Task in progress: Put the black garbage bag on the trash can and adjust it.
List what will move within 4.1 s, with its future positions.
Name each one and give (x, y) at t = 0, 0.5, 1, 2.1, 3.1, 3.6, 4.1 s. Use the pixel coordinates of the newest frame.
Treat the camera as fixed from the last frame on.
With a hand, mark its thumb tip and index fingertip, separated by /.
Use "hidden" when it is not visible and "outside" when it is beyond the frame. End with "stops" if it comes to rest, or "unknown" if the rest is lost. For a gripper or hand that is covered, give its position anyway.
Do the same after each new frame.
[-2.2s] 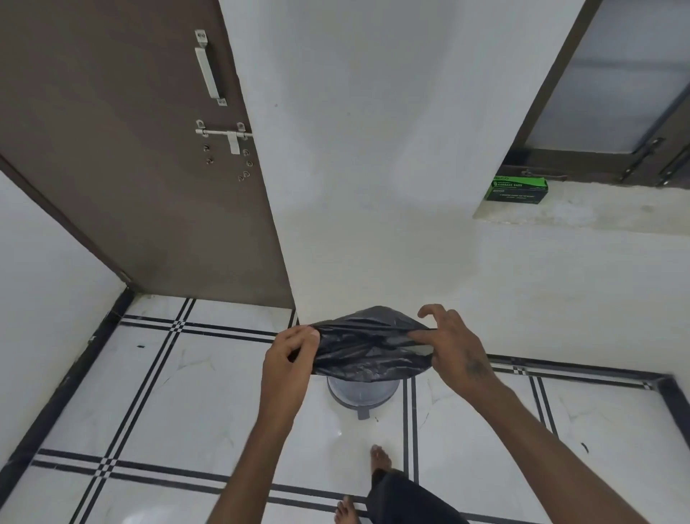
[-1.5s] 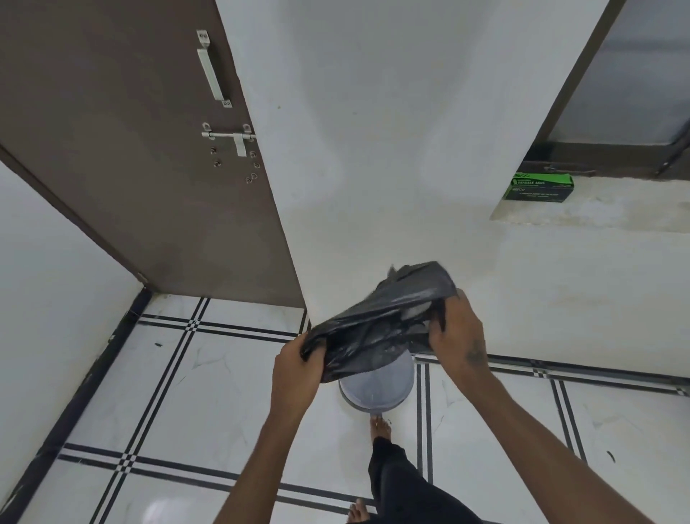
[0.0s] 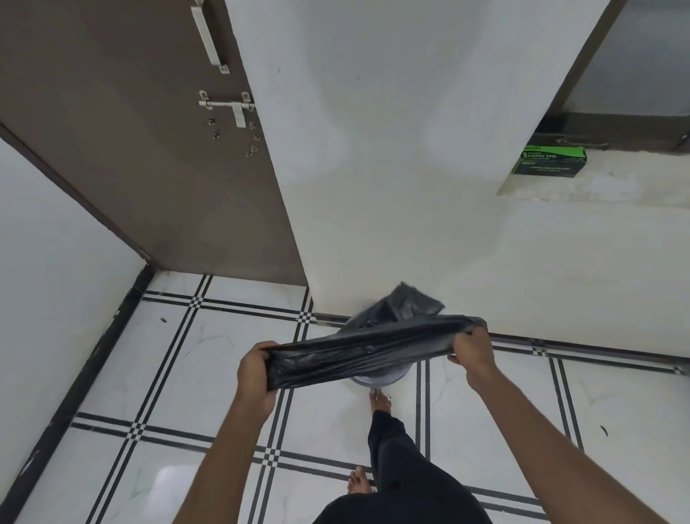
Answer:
black garbage bag: (375, 344) (359, 349) (368, 350) (387, 318) (378, 331) (376, 325) (379, 335)
left hand: (273, 357)/(283, 347) (276, 333)/(286, 336) (286, 346)/(294, 334) (347, 322)/(353, 327) (338, 328)/(346, 328) (339, 320)/(346, 316) (338, 346)/(347, 343)
right hand: (461, 346)/(450, 331) (425, 341)/(434, 318) (445, 349)/(430, 332) (421, 335)/(414, 329) (412, 331)/(404, 320) (409, 323)/(399, 317) (424, 345)/(416, 342)

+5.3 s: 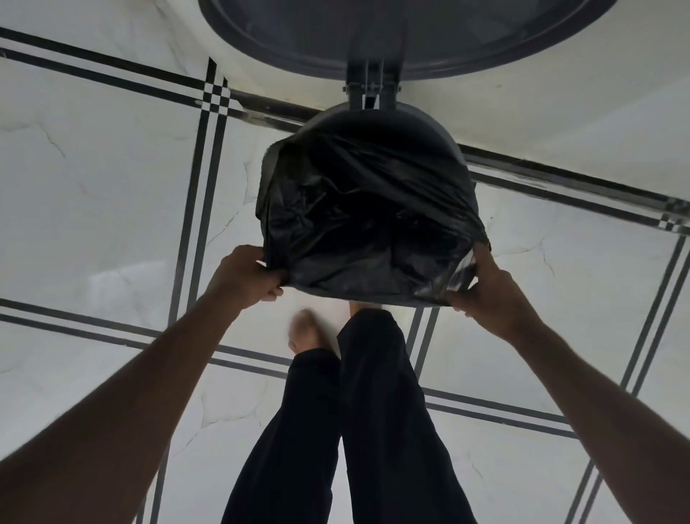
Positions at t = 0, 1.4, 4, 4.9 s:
black garbage bag: (372, 221) (373, 215) (365, 199) (360, 199)
left hand: (290, 279)/(281, 269) (267, 234)/(252, 194) (275, 189)/(280, 185) (259, 239)/(249, 240)
right hand: (439, 292)/(460, 246) (472, 166)/(468, 162) (457, 138)/(449, 162) (463, 167)/(465, 145)

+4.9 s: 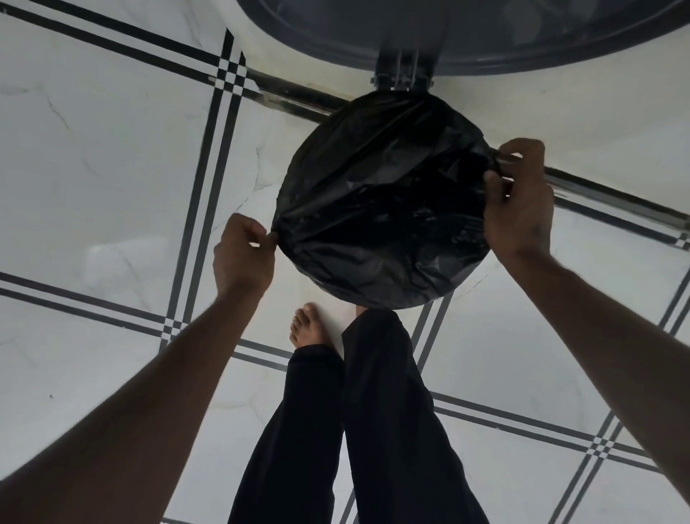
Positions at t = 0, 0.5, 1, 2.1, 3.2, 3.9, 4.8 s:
black garbage bag: (386, 202) (397, 201) (396, 220) (387, 211) (383, 210) (391, 208) (394, 210)
left hand: (274, 235)/(266, 237) (306, 212)/(313, 197) (409, 223)/(383, 186) (397, 144)/(382, 153) (395, 248)/(375, 238) (298, 150)/(315, 129) (291, 154)/(309, 159)
right hand: (499, 176)/(503, 152) (503, 228)/(494, 165) (487, 215)/(490, 166) (487, 219)/(481, 170) (483, 215)/(475, 171) (457, 142)/(463, 100) (466, 133)/(465, 121)

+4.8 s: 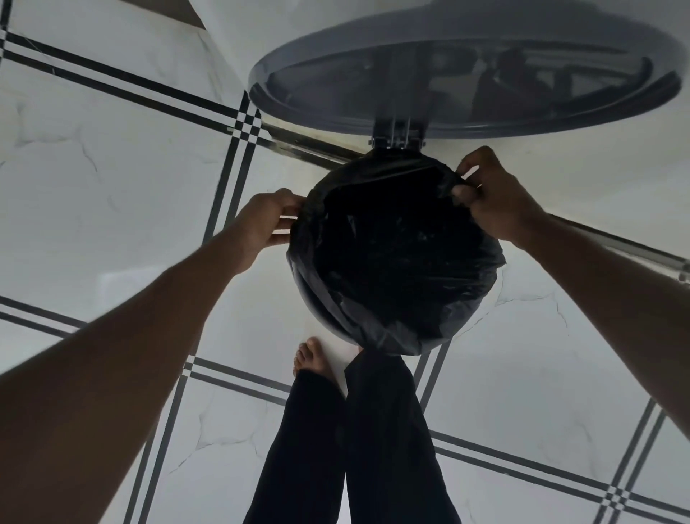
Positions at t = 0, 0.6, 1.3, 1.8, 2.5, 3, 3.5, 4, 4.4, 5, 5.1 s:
left hand: (299, 204)/(316, 209) (296, 238)/(308, 226) (298, 290)/(293, 242) (308, 315)/(306, 312) (307, 305)/(315, 298) (289, 286)/(319, 287) (268, 292)/(283, 290) (275, 248)/(289, 255) (297, 222)/(301, 220) (310, 159)/(307, 191) (339, 167)/(338, 177)
right hand: (459, 185)/(459, 175) (460, 191)/(457, 204) (508, 248)/(488, 245) (466, 310)/(452, 314) (489, 302)/(454, 306) (512, 298)/(462, 300) (513, 292)/(474, 293) (511, 272)/(499, 272) (491, 220)/(484, 229) (458, 169)/(452, 172) (445, 173)/(442, 169)

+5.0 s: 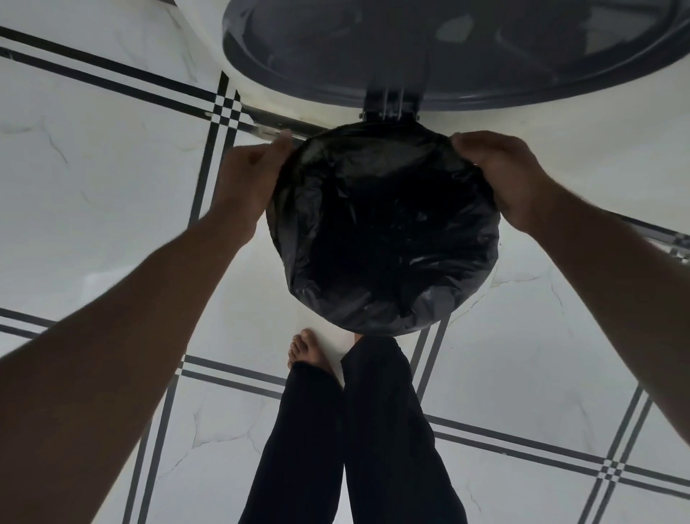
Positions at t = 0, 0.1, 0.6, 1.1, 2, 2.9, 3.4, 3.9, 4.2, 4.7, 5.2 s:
black garbage bag: (385, 227) (385, 227) (387, 230) (394, 232) (392, 230) (398, 230) (395, 229) (411, 242) (411, 242) (411, 242) hidden
gray round trash can lid: (458, 43) (458, 43) (458, 43) (458, 43) (458, 43) (458, 43) (458, 43) (458, 43) (523, 32) (440, 224) (401, 251)
left hand: (292, 136)/(290, 171) (324, 144)/(323, 156) (330, 143)/(323, 141) (342, 103)/(358, 138) (346, 116)/(342, 139) (286, 182)/(304, 204) (278, 180)/(303, 200) (235, 77)/(252, 65) outside (294, 266)/(315, 254) (331, 311)/(336, 308)
right hand: (450, 142)/(444, 146) (436, 148)/(434, 144) (436, 131)/(425, 138) (458, 125)/(440, 140) (448, 144)/(443, 144) (499, 171)/(470, 186) (503, 156)/(469, 184) outside/(632, 71) outside (551, 300)/(558, 233) (448, 321)/(481, 296)

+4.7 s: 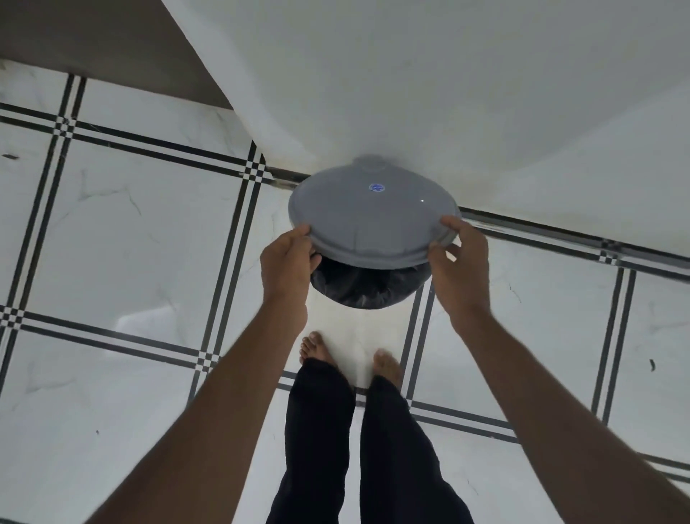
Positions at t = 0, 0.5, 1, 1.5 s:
gray round trash can lid: (374, 214) (370, 243) (364, 240) (364, 240)
left hand: (308, 238)/(318, 230) (330, 285)/(334, 283) (326, 285)/(311, 279) (307, 237)/(287, 225)
right hand: (434, 249)/(437, 218) (403, 285)/(424, 270) (395, 298)/(402, 289) (429, 251)/(434, 237)

